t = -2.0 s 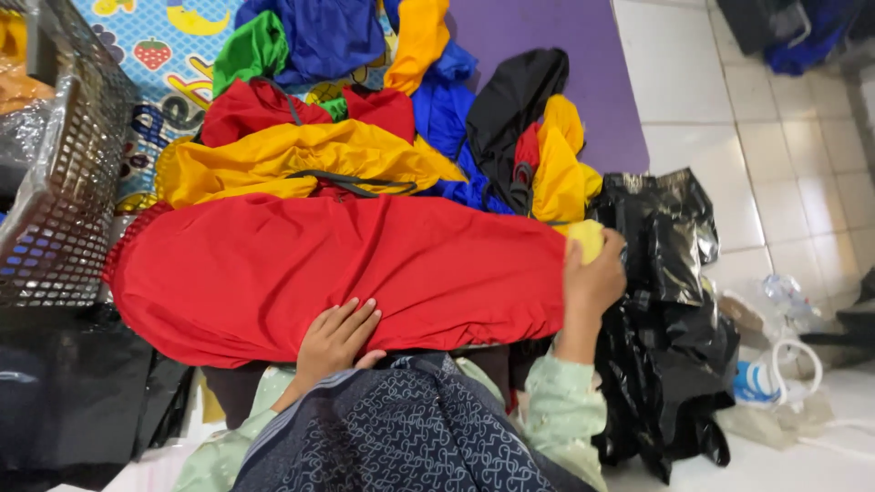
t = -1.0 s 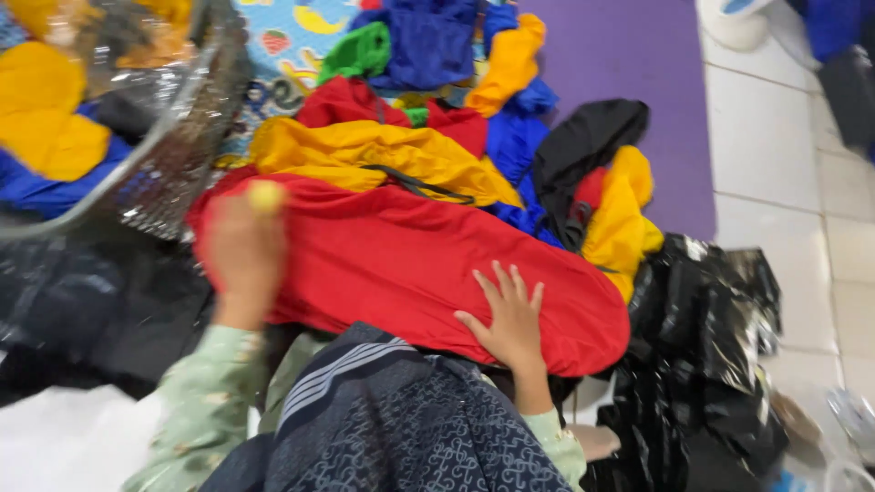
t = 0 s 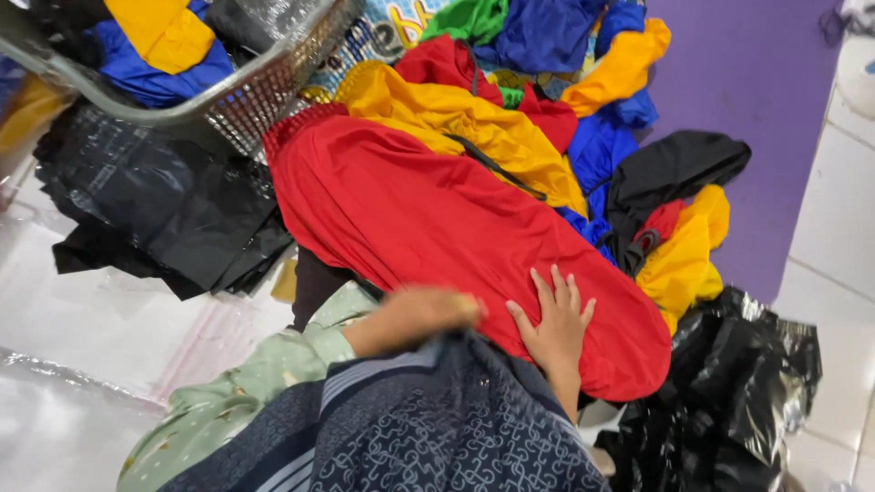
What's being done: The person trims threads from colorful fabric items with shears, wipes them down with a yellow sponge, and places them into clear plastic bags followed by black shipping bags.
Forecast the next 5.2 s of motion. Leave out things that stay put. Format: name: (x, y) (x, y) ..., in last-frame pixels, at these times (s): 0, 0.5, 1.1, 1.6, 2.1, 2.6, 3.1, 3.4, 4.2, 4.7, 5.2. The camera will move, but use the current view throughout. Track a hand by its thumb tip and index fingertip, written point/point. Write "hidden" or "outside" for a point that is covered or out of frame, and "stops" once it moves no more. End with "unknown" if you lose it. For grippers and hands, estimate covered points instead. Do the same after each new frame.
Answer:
red fabric seat cover with white trim: (458, 246) (458, 252) (459, 257) (472, 254) (461, 249) (457, 244) (459, 243) (460, 243) (466, 240) (477, 242) (476, 242)
yellow sponge: (472, 309) (442, 251) (353, 185) (291, 124) (385, 167) (495, 255) (527, 281) (479, 147) (512, 268) (665, 324) (645, 300)
left hand: (452, 320)/(466, 305) (440, 266)/(430, 236) (365, 204)/(351, 176) (305, 137)/(289, 116) (373, 174)/(374, 166) (489, 254)/(492, 237) (521, 281)/(532, 261) (479, 158)/(480, 148) (501, 274)/(508, 247) (491, 297)/(507, 267) (503, 293)/(505, 289)
right hand: (506, 305)/(530, 274) (505, 307)/(527, 275) (507, 307)/(529, 275) (528, 299)/(535, 305) (542, 296)/(548, 306) (539, 300)/(548, 311) (535, 302)/(544, 313) (535, 301)/(543, 311) (518, 292)/(549, 264) (646, 332)/(667, 339) (624, 307)/(653, 296)

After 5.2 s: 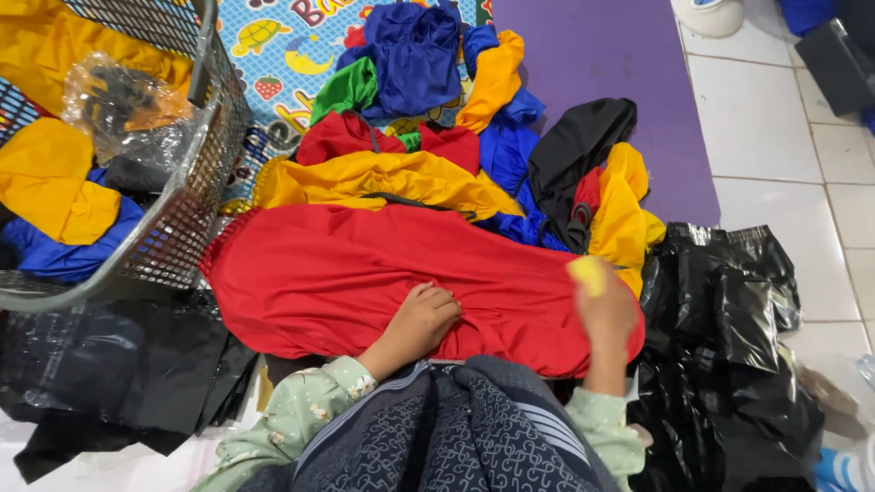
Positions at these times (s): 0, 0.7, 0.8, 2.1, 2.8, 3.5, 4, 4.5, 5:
red fabric seat cover with white trim: (417, 280) (423, 285) (425, 286) (415, 286) (412, 285) (401, 291) (398, 289) (411, 285) (415, 287)
yellow sponge: (588, 275) (634, 297) (591, 301) (502, 338) (578, 292) (584, 268) (592, 311) (564, 318) (569, 317)
left hand: (459, 319)/(459, 313) (466, 324)/(462, 323) (469, 327)/(457, 326) (467, 332)/(446, 336) (467, 332)/(447, 335) (466, 339)/(446, 342) (344, 270)/(331, 274) (191, 258)/(215, 259) (193, 249)/(223, 247)
right hand: (573, 288)/(594, 269) (628, 310)/(650, 288) (578, 316)/(600, 291) (511, 352)/(514, 325) (566, 307)/(587, 282) (567, 286)/(595, 258) (577, 315)/(599, 308) (562, 329)/(578, 319) (567, 329)/(582, 324)

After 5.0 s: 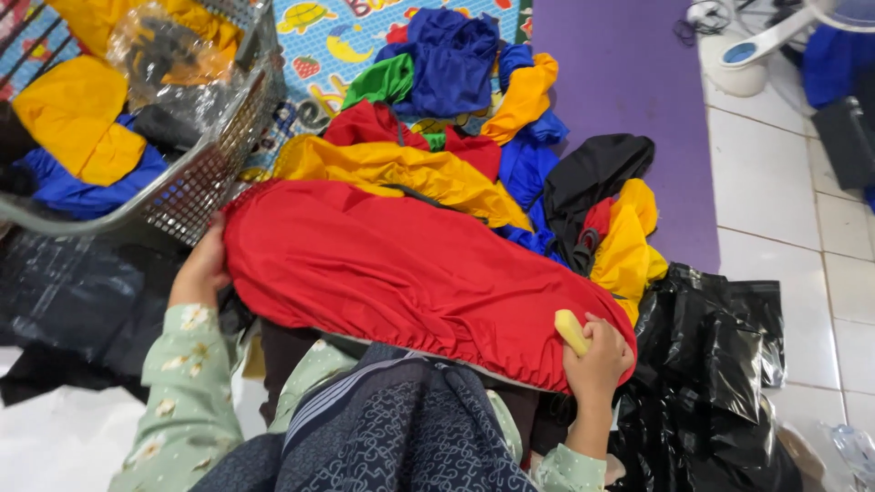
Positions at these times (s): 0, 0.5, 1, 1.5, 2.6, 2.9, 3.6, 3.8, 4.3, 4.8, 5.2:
red fabric seat cover with white trim: (424, 280) (415, 277) (412, 274) (428, 267) (426, 257) (425, 250) (435, 208) (438, 201) (502, 157) (428, 221) (438, 241)
yellow sponge: (571, 331) (570, 326) (571, 333) (575, 298) (639, 365) (637, 296) (599, 261) (596, 246) (814, 282) (823, 342) (740, 319)
left hand: (215, 212)/(243, 215) (192, 214)/(199, 220) (186, 219)/(191, 222) (336, 316)/(312, 260) (464, 320)/(457, 315) (433, 294)/(442, 293) (266, 197)/(263, 192) (274, 177)/(278, 176) (301, 112)/(329, 64) (193, 94)/(225, 86) (215, 173)/(261, 87)
right hand: (568, 343)/(584, 339) (563, 334)/(581, 332) (571, 344)/(585, 338) (579, 312)/(579, 295) (653, 361)/(652, 365) (643, 314)/(647, 305) (610, 282)/(610, 274) (604, 268)/(612, 257) (751, 265)/(758, 259) (736, 350)/(760, 348) (742, 339)/(732, 305)

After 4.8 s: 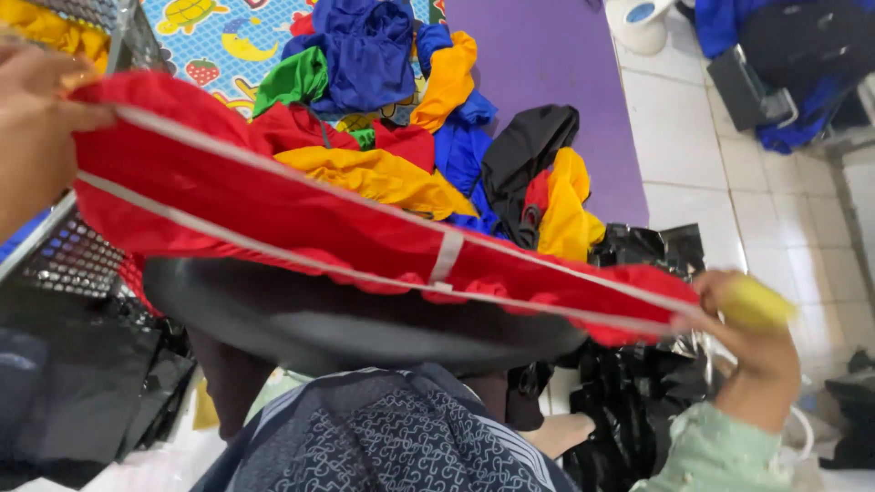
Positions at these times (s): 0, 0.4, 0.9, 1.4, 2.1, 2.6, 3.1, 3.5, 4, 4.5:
red fabric seat cover with white trim: (369, 239) (384, 255) (380, 245) (373, 280) (351, 287) (376, 281) (383, 279) (378, 285) (382, 290) (376, 300)
yellow sponge: (755, 303) (682, 286) (635, 339) (645, 355) (541, 323) (464, 319) (426, 315) (420, 292) (327, 271) (233, 250)
left hand: (65, 128)/(106, 114) (117, 213)/(154, 109) (118, 300)/(130, 282) (429, 346)/(441, 321) (447, 356)/(451, 339) (439, 352)/(446, 346) (437, 349)/(447, 345) (438, 330)/(442, 307) (312, 209)/(312, 211) (240, 258)/(231, 265)
right hand: (681, 320)/(702, 315) (685, 305)/(673, 275) (621, 336)/(619, 321) (623, 374)/(619, 347) (536, 342)/(555, 339) (475, 329)/(497, 308) (434, 318)/(442, 297) (420, 319)/(431, 299) (402, 341)/(414, 291) (395, 357)/(398, 305)

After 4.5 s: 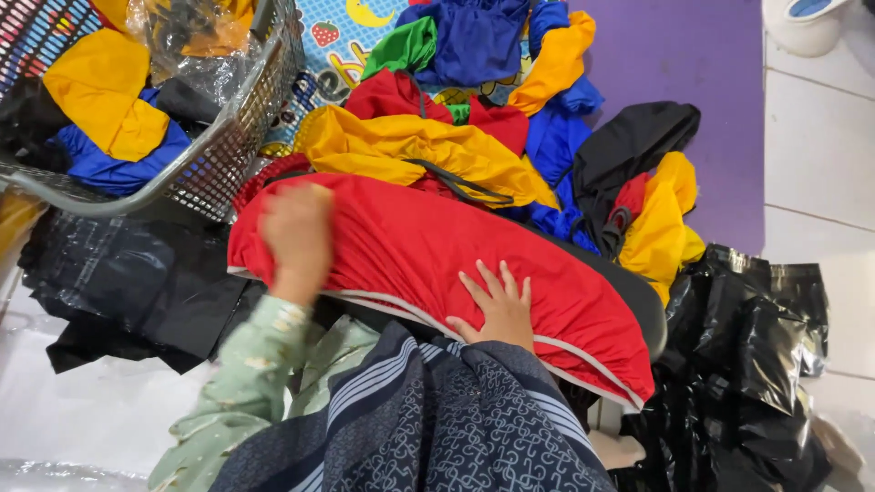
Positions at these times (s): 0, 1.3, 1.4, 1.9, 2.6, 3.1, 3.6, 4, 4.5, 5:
red fabric seat cover with white trim: (437, 267) (450, 270) (451, 267) (455, 272) (448, 269) (432, 275) (406, 260) stops
yellow sponge: (320, 195) (212, 224) (221, 220) (497, 306) (659, 332) (620, 405) (484, 298) (497, 278) (588, 274) (554, 300)
left hand: (324, 203)/(316, 208) (242, 219)/(212, 208) (244, 214)/(211, 199) (484, 303)/(492, 266) (487, 335)/(491, 328) (527, 369)/(545, 357) (522, 370)/(520, 355) (505, 346)/(512, 328) (491, 344)/(490, 314) (491, 343)/(494, 312)
right hand: (445, 325)/(457, 276) (449, 320)/(463, 275) (448, 319)/(462, 274) (505, 315)/(511, 301) (636, 332)/(665, 344) (627, 408)/(619, 398) (484, 306)/(487, 295) (505, 275)/(490, 284) (560, 280)/(581, 284) (543, 302)/(564, 295)

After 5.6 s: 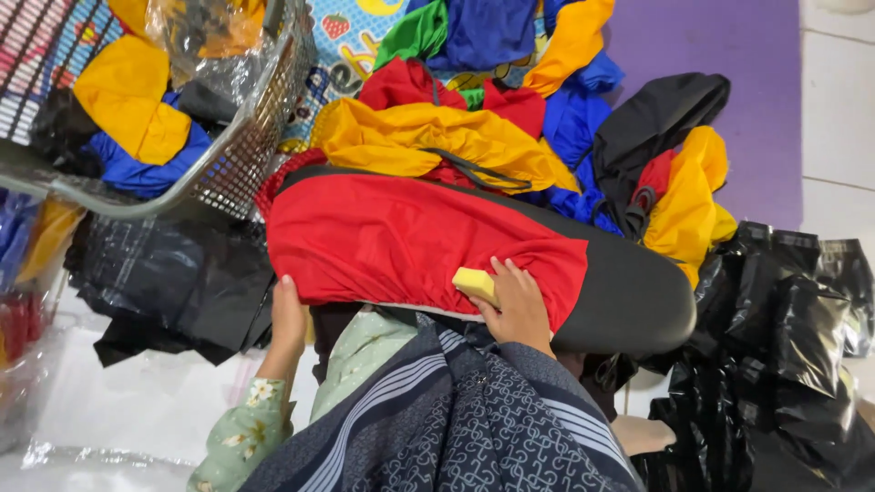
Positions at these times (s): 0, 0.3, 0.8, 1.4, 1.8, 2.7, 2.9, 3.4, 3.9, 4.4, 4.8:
red fabric seat cover with white trim: (424, 249) (418, 246) (417, 248) (453, 255) (467, 246) (477, 252) (471, 258) (462, 251) (448, 250) (434, 246) (417, 243)
yellow sponge: (474, 286) (480, 285) (480, 285) (495, 288) (374, 269) (471, 239) (503, 261) (573, 322) (492, 291) (480, 294) (487, 256)
left hand: (286, 270)/(286, 272) (262, 274)/(268, 253) (239, 264)/(239, 273) (458, 284)/(477, 262) (476, 319)/(478, 299) (481, 319)/(487, 296) (482, 320)/(487, 295) (487, 326)/(512, 301) (484, 331)/(484, 326) (469, 335)/(471, 334) (477, 334)/(482, 316)
right hand: (472, 299)/(491, 272) (475, 298)/(491, 275) (473, 300)/(491, 278) (492, 298)/(496, 292) (386, 272)/(392, 253) (479, 248)/(491, 246) (510, 276)/(517, 272) (569, 329)/(589, 310) (484, 298)/(499, 276) (489, 292)/(473, 267) (495, 261)/(473, 261)

